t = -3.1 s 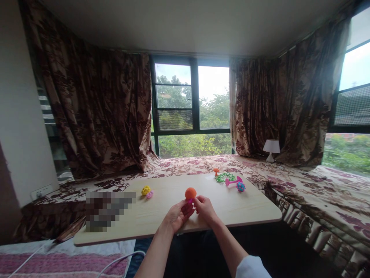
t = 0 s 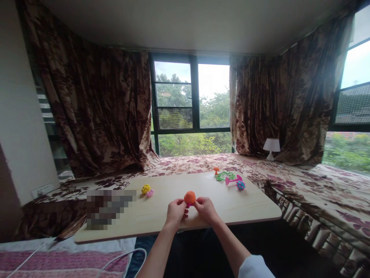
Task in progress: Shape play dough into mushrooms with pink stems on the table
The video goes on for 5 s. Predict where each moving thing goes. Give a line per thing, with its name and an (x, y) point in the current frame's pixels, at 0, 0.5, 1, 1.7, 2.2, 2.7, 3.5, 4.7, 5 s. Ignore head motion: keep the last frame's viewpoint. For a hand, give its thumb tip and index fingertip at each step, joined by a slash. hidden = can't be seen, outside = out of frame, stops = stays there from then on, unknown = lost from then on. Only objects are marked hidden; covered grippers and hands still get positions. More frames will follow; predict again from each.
orange play dough mushroom with pink stem: (190, 199) (187, 207) (187, 206) (188, 207) (188, 206) stops
left hand: (187, 200)/(187, 199) (184, 210)/(183, 210) (188, 219)/(188, 211) (186, 218)/(188, 215) (188, 217)/(187, 213) (191, 217)/(188, 212) (189, 221)/(189, 213) (189, 197)/(189, 198) (187, 197)/(187, 198)
right hand: (192, 202)/(193, 203) (193, 207)/(196, 207) (197, 210)/(196, 210) (196, 218)/(191, 218) (198, 215)/(194, 215) (197, 215)/(194, 214) (197, 216)/(189, 213) stops

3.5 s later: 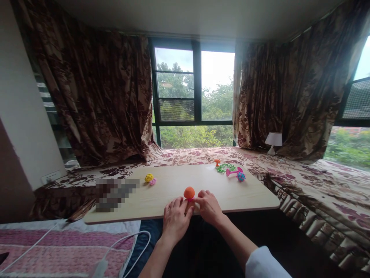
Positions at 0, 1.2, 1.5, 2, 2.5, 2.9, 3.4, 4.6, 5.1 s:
left hand: (191, 208)/(191, 201) (190, 187)/(190, 187) (189, 187)/(189, 188) (189, 187)/(190, 189) (190, 188)/(193, 192) (190, 188)/(192, 191) (188, 188)/(191, 191) (188, 187)/(186, 186) (189, 187)/(187, 186)
right hand: (198, 204)/(190, 201) (200, 204)/(191, 201) (201, 204)/(192, 202) (192, 195)/(194, 192) (194, 196)/(195, 193) (194, 196)/(195, 194) (195, 196)/(195, 193) (196, 201)/(191, 196) (194, 204)/(191, 201)

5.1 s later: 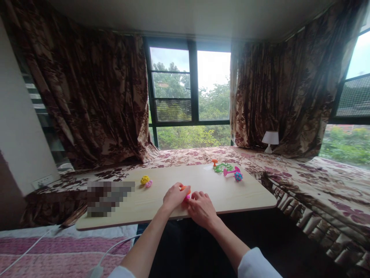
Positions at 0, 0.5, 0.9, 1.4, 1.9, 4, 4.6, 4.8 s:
orange play dough mushroom with pink stem: (186, 192) (185, 193) (186, 193) (187, 192) (186, 194) (218, 171) stops
left hand: (186, 188)/(184, 187) (182, 204)/(184, 201) (185, 204)/(187, 199) (185, 204)/(186, 199) (183, 200)/(177, 193) (209, 179)/(209, 172) (191, 200)/(195, 196) (192, 199)/(195, 196)
right hand: (190, 205)/(188, 202) (191, 205)/(188, 202) (193, 200)/(190, 196) (184, 189)/(184, 186) (193, 184)/(193, 180) (225, 194)/(221, 192) stops

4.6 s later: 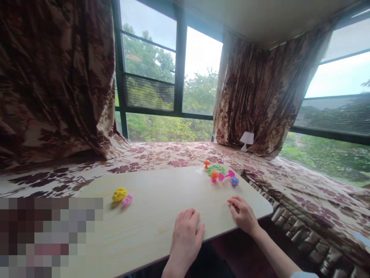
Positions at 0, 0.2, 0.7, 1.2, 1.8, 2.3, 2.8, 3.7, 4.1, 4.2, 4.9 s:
orange play dough mushroom with pink stem: (214, 177) (214, 177) (214, 177) (214, 177) (214, 174) (209, 170) (210, 168) (226, 159) (226, 163) stops
left hand: (201, 225)/(203, 217) (202, 225)/(204, 218) (182, 205)/(179, 201) (184, 191)/(182, 188) (208, 176)/(206, 175) (209, 168)/(210, 170) unknown
right hand: (233, 205)/(227, 202) (234, 206)/(228, 204) (234, 204)/(238, 211) (223, 170)/(222, 168) (215, 173)/(215, 172) (214, 168)/(211, 163) (214, 168)/(211, 161) (229, 156)/(228, 155) (228, 161)/(227, 160) (228, 161)/(227, 160) (225, 162)/(224, 161)

